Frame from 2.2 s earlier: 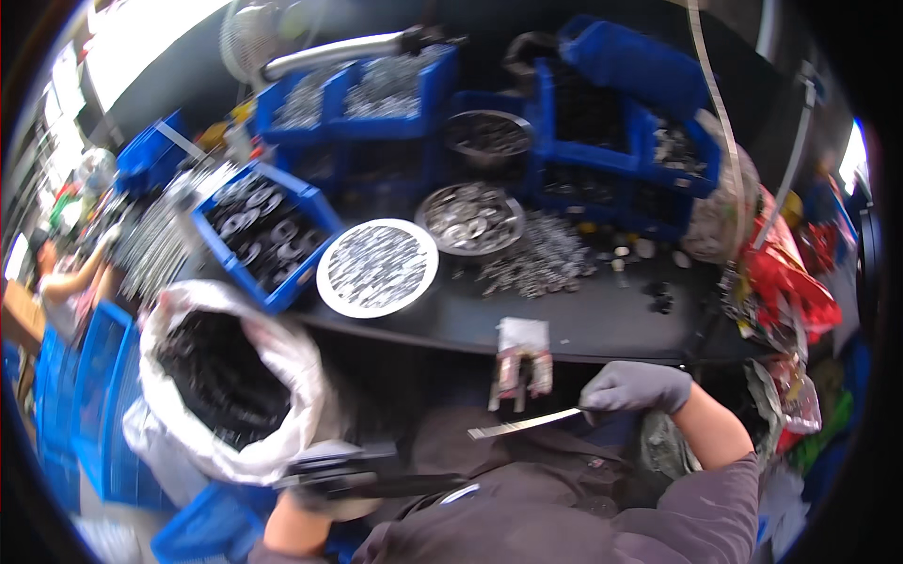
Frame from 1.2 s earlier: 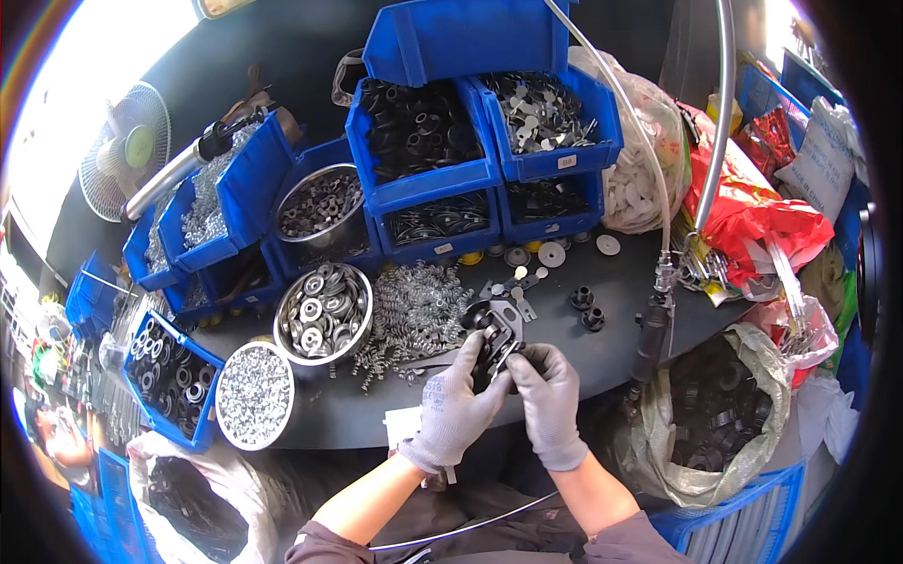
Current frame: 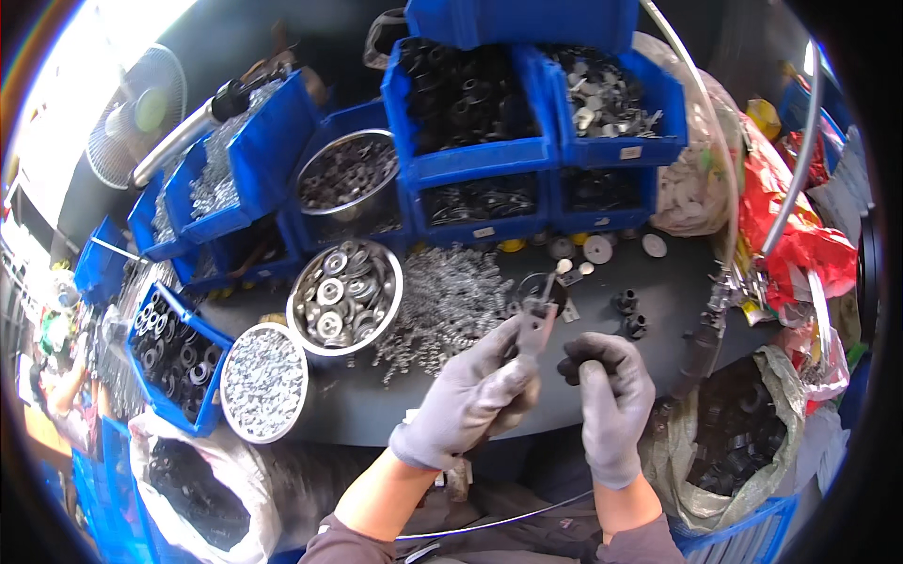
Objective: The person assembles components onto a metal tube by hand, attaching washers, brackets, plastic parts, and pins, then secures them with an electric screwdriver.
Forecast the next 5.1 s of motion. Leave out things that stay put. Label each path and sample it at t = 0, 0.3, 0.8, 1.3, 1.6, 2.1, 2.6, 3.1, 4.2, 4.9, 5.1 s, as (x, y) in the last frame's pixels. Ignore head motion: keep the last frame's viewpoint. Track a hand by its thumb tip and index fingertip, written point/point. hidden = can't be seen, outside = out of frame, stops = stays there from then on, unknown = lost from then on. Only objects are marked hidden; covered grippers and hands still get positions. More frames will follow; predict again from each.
black caulking gun handle assembly: (533, 321) (469, 341) (529, 351) (520, 360) (510, 355) (474, 351) (331, 421) (254, 449) (211, 494) outside outside
long metal rod: hidden hidden (808, 293) (806, 290) (807, 299) (725, 462) (749, 424) (824, 305) (577, 472) (282, 456) (258, 548)
small metal release plate: (536, 324) (454, 369) (535, 349) (525, 359) (512, 357) (472, 370) (335, 444) (260, 470) (206, 500) (265, 563) (312, 563)
left hand: (525, 363)/(526, 323) (462, 403)/(464, 355) (535, 385)/(537, 349) (525, 403)/(531, 362) (513, 400)/(518, 362) (478, 403)/(473, 358) (338, 489)/(345, 419) (269, 516)/(278, 448) (200, 523)/(237, 496) outside/(309, 554) outside/(356, 557)
right hand: (578, 368)/(578, 346) (717, 351)/(735, 331) (810, 322)/(817, 314) (806, 318)/(814, 315) (806, 337)/(815, 335) (739, 459)/(717, 465) (706, 500)/(695, 490) (789, 325)/(751, 302) (525, 514)/(495, 462) (321, 549)/(312, 485) outside/(319, 559)

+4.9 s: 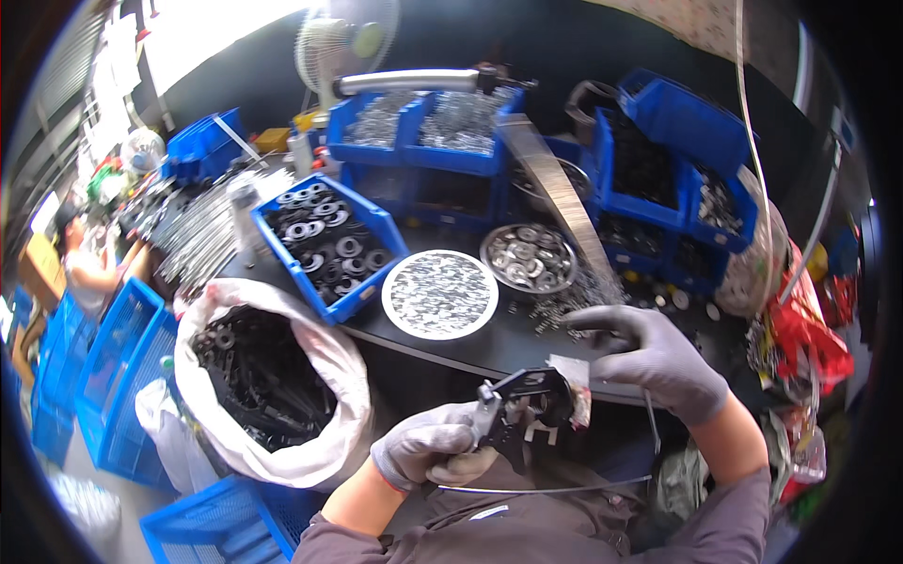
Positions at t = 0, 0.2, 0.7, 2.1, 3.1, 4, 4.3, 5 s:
black caulking gun handle assembly: (525, 406) (554, 413) (567, 409) (493, 403) (503, 416) (508, 452) (389, 397) (606, 349)
long metal rod: (610, 289) (483, 395) (489, 364) (588, 402) (592, 395) (581, 423) (610, 449) (571, 482)
small metal release plate: (485, 413) (524, 422) (535, 419) (461, 394) (467, 410) (478, 458) (361, 427) (610, 349)
left hand: (452, 430)/(525, 412) (498, 436)/(550, 428) (507, 431)/(550, 429) (429, 406)/(497, 410) (452, 419)/(510, 413) (444, 472)/(505, 463) (369, 452)/(399, 394) (609, 393)/(596, 338)
right hand: (597, 370)/(578, 336) (568, 434)/(549, 408) (576, 431)/(564, 398) (614, 409)/(590, 397) (598, 401)/(580, 392) (597, 427)/(578, 423) (594, 456)/(581, 450) (623, 372)/(620, 362)

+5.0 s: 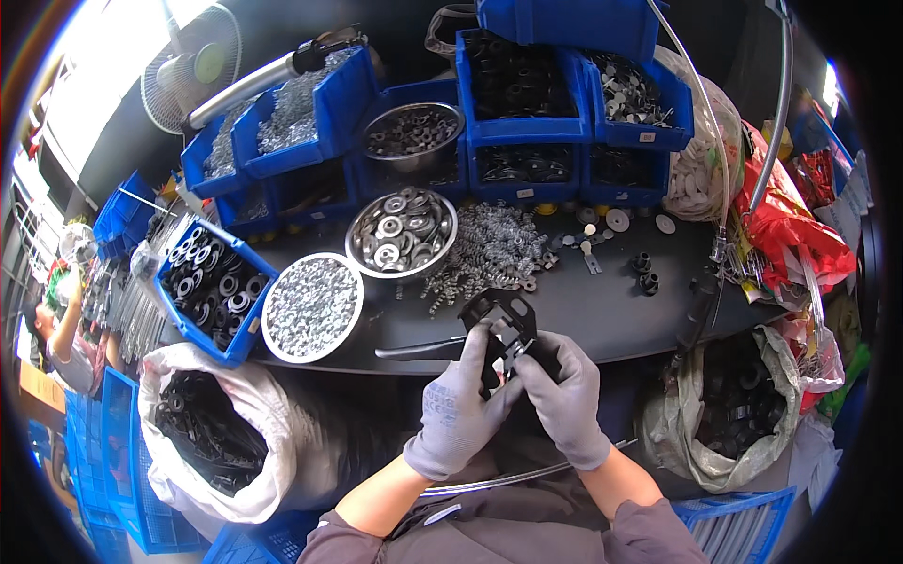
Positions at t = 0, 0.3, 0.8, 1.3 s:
black caulking gun handle assembly: (497, 331) (543, 289) (538, 247) (537, 245)
small metal release plate: (502, 330) (549, 284) (560, 292) (568, 299)
left hand: (518, 382)/(479, 321) (558, 343)/(528, 281) (539, 277)/(525, 245) (540, 278)/(525, 238)
right hand: (522, 358)/(521, 342) (561, 297)/(558, 301) (568, 298)/(575, 284) (575, 321)/(588, 280)

